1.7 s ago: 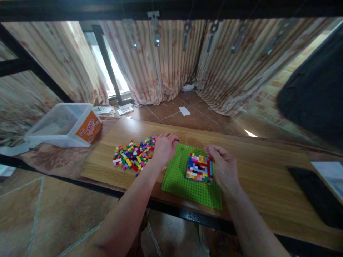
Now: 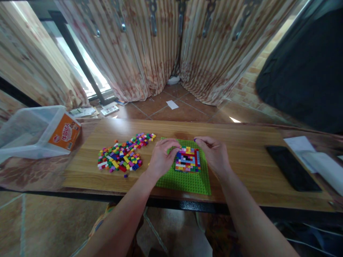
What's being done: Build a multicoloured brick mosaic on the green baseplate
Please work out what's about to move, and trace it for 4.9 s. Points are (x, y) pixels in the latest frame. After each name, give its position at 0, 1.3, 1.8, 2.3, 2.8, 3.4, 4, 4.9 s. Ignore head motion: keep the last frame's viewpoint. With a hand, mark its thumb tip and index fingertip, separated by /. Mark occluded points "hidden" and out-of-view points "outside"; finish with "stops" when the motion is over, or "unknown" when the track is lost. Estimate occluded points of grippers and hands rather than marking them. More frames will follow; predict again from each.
right hand: (196, 140)/(194, 140) (188, 145)/(186, 146) (184, 147)/(181, 148) (178, 149)/(176, 151) (179, 148)/(179, 149) (181, 149)/(179, 149) (183, 148)/(181, 147) (195, 138)/(192, 139)

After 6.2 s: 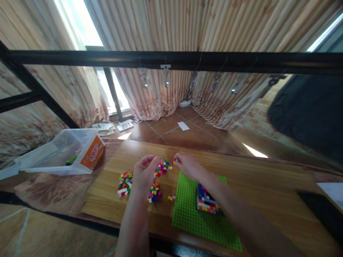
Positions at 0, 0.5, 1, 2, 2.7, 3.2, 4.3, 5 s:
left hand: (162, 156)/(160, 159) (204, 173)/(206, 172) (221, 182)/(220, 182) (209, 175)/(205, 175) (204, 176)/(204, 173) (204, 176)/(206, 176) (202, 178)/(205, 177) (202, 179)/(205, 178)
right hand: (177, 164)/(175, 163) (204, 176)/(201, 173) (221, 183)/(216, 186) (231, 179)/(227, 183) (227, 182)/(224, 180) (222, 183)/(217, 183) (218, 190)/(215, 190) (217, 185)/(213, 186)

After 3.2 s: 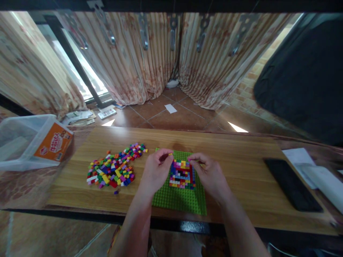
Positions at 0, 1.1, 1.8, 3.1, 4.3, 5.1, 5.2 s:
small yellow brick: (171, 154) (171, 156) (172, 157) (179, 159) (182, 163) stops
left hand: (173, 156)/(176, 155) (172, 158)/(176, 157) (172, 158)/(176, 157) (178, 161)/(182, 154) (179, 166)/(184, 161) stops
right hand: (191, 161)/(187, 161) (187, 167)/(185, 168) (187, 163)/(185, 164) (195, 156)/(191, 155) (192, 164)/(189, 164) (191, 167)/(188, 167) (191, 167)/(188, 167)

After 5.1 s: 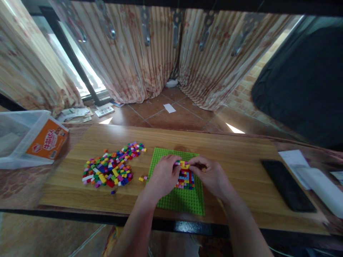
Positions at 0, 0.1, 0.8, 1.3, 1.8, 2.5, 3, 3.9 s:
left hand: (177, 166)/(182, 160) (178, 166)/(183, 161) (179, 164)/(183, 161) (183, 163)/(185, 162) (184, 163)/(185, 163) (164, 153)/(168, 151) (143, 154)/(148, 149) (145, 159)/(148, 158)
right hand: (190, 167)/(187, 167) (190, 167)/(187, 167) (189, 167)/(188, 169) (190, 165)/(187, 166) (189, 164)/(190, 164) (193, 160)/(193, 160) stops

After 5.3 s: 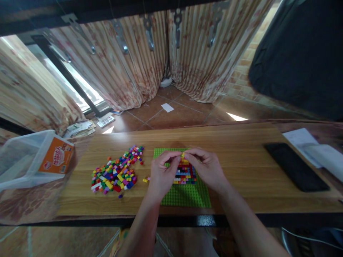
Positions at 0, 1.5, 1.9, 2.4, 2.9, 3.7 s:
black smartphone: (295, 166) (295, 166) (295, 166) (295, 166) (295, 166) (290, 160)
left hand: (180, 158)/(183, 155) (174, 159)/(176, 157) (174, 159)/(177, 157) (174, 159)/(176, 157) (174, 157)/(175, 156) (175, 157)/(173, 157)
right hand: (186, 155)/(182, 159) (190, 157)/(185, 160) (190, 156)/(185, 160) (189, 157)/(185, 161) (198, 151)/(193, 153) (269, 157)/(296, 157)

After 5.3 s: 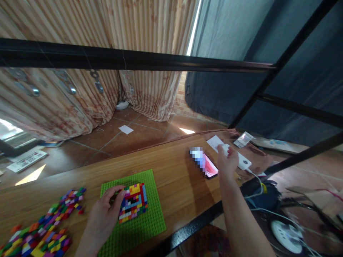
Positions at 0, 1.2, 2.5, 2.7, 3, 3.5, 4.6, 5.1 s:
small yellow brick: (84, 239) (84, 239) (84, 239) (84, 239) (84, 239) (85, 241) (139, 173) (139, 176)
left hand: (124, 191)/(125, 191) (123, 195)/(127, 187) (57, 200)/(57, 194) (46, 205)/(48, 199) (27, 213)/(34, 205) (39, 211)/(46, 203) (98, 201)/(105, 197) (102, 205)/(109, 203)
right hand: (215, 147)/(226, 146) (126, 193)/(127, 183) outside/(68, 248) (82, 247)/(75, 244) (91, 228)/(84, 223) (89, 239)/(88, 246) (138, 175)/(140, 169) (139, 177)/(138, 174)

